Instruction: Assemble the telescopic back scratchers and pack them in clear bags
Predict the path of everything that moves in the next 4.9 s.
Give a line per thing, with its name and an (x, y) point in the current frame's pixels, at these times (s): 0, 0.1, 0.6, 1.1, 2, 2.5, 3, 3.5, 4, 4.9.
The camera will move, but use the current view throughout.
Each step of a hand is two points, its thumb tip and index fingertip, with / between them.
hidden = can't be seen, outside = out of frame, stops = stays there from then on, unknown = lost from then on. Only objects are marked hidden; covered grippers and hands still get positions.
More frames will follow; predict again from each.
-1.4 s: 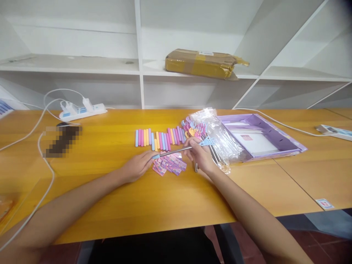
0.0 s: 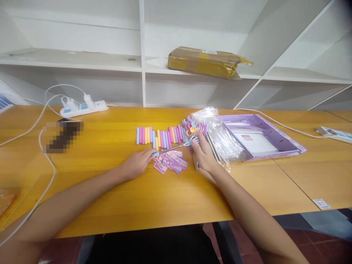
blue telescopic back scratcher: (172, 150) (171, 150) (166, 152) (163, 155) (166, 158) (185, 162) (189, 158) (167, 161) (161, 166) (186, 153)
left hand: (153, 157)/(156, 153) (153, 157)/(157, 153) (153, 158)/(157, 154) (152, 159)/(157, 155) (143, 164)/(136, 166) (111, 166)/(108, 166) (110, 166)/(111, 166) (153, 168)/(161, 160) (151, 168)/(148, 171) unknown
right hand: (192, 139)/(189, 141) (188, 142)/(187, 142) (173, 155)/(178, 145) (169, 162)/(175, 149) (196, 155)/(189, 158) (264, 163)/(254, 156) (273, 156)/(266, 156) (195, 158)/(189, 156) (175, 166)/(171, 164) (284, 155)/(275, 152)

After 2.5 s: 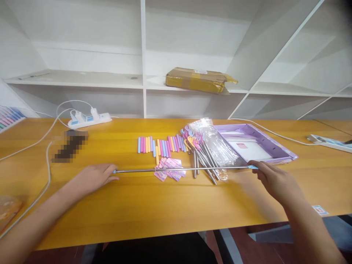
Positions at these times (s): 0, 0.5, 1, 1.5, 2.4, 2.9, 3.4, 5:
blue telescopic back scratcher: (184, 169) (188, 165) (167, 168) (161, 173) (185, 160) (186, 164) (187, 158) (191, 158)
left hand: (115, 174)/(111, 174) (114, 174)/(114, 173) (154, 175)/(162, 167) (152, 176)/(149, 178) unknown
right hand: (259, 170)/(249, 163) (266, 162)/(260, 163) (193, 165)/(188, 163) (175, 173)/(171, 171) (274, 161)/(266, 158) (264, 167)/(264, 173) (257, 154)/(255, 158) (276, 170)/(274, 169)

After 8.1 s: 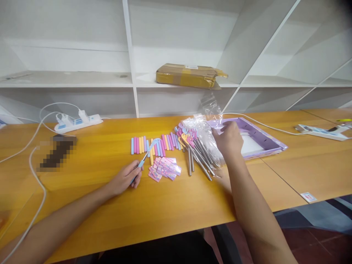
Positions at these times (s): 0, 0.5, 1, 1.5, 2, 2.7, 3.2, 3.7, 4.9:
blue telescopic back scratcher: (145, 158) (153, 170) (155, 171) (162, 172) (161, 175) (149, 168) (138, 167) (130, 162) (125, 159)
clear plastic bag: (216, 121) (156, 176) (153, 176) (121, 157) (129, 160) (124, 156) (121, 160) (109, 155) (124, 158)
left hand: (141, 167)/(142, 170) (157, 189)/(157, 181) (153, 187)/(153, 188) (121, 158)/(124, 159) (121, 157)/(124, 160) (131, 160)/(130, 158) (136, 166)/(138, 166) (131, 161)/(132, 162) (138, 168)/(138, 171)
right hand: (211, 129)/(222, 125) (154, 174)/(160, 175) (157, 166)/(155, 173) (160, 169)/(158, 178) (156, 174)/(158, 183) (155, 176)/(155, 178) (155, 176)/(158, 183) (157, 171)/(158, 169) (154, 188)/(152, 185)

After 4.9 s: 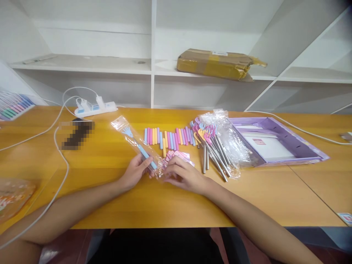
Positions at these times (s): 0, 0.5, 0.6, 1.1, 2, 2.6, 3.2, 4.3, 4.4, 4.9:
blue telescopic back scratcher: (140, 147) (148, 152) (149, 153) (152, 158) (159, 191) (159, 205) (160, 209) stops
clear plastic bag: (139, 146) (143, 147) (144, 147) (148, 150) (162, 197) (162, 205) stops
pink label card: hidden hidden hidden hidden hidden (189, 162) (166, 166) (164, 157) stops
left hand: (152, 158)/(151, 161) (160, 167)/(159, 170) (161, 170)/(160, 171) (164, 176)/(163, 176) unknown
right hand: (167, 179)/(165, 176) (167, 173)/(166, 172) (166, 172)/(166, 172) (164, 174)/(164, 162) (162, 186)/(165, 189) (187, 167)/(192, 162) (172, 173)/(172, 172) (170, 158)/(167, 154) stops

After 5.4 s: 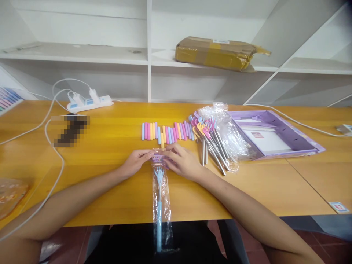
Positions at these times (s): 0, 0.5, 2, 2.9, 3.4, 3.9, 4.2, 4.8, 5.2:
blue telescopic back scratcher: (159, 205) (159, 205) (158, 206) (157, 195) (218, 111) hidden hidden hidden hidden
clear plastic bag: (162, 202) (161, 202) (159, 203) (159, 195) (217, 106) hidden hidden hidden hidden
pink label card: (158, 158) (157, 159) (158, 157) (148, 148) (208, 76) hidden hidden hidden hidden
left hand: (155, 153)/(161, 153) (153, 151)/(159, 154) (157, 160)/(160, 157) (155, 159)/(150, 148) (142, 142)/(147, 142) (146, 147)/(150, 147) (144, 147)/(150, 140) (142, 143)/(145, 138) (138, 143)/(141, 135)
right hand: (165, 159)/(160, 154) (167, 162)/(161, 157) (172, 168)/(158, 167) (165, 182)/(166, 180) (221, 119)/(219, 110) (248, 132)/(250, 129) (240, 126)/(239, 136) (231, 124)/(230, 129) (213, 131)/(217, 137)

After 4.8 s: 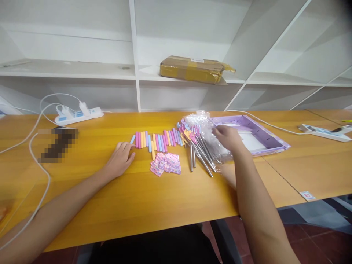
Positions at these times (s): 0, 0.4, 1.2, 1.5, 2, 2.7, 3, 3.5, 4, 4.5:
blue handle grip: (132, 141) (131, 147) (125, 145) (133, 150) (143, 159) stops
metal rod with blue claw: hidden hidden (238, 125) (210, 127) (177, 144) (176, 144) (175, 146) (175, 147) (170, 150) (165, 154)
left hand: (134, 153)/(136, 148) (130, 152)/(132, 144) (130, 146)/(132, 146) (137, 154)/(141, 155) (142, 160)/(140, 169) (142, 161)/(142, 168) stops
right hand: (213, 130)/(213, 134) (199, 137)/(204, 142) (243, 116)/(239, 124) (215, 120)/(212, 126) (187, 134)/(181, 142) (187, 135)/(179, 143) (187, 137)/(179, 144) (184, 140)/(178, 147) (177, 145)/(168, 150) (167, 152)/(158, 156)

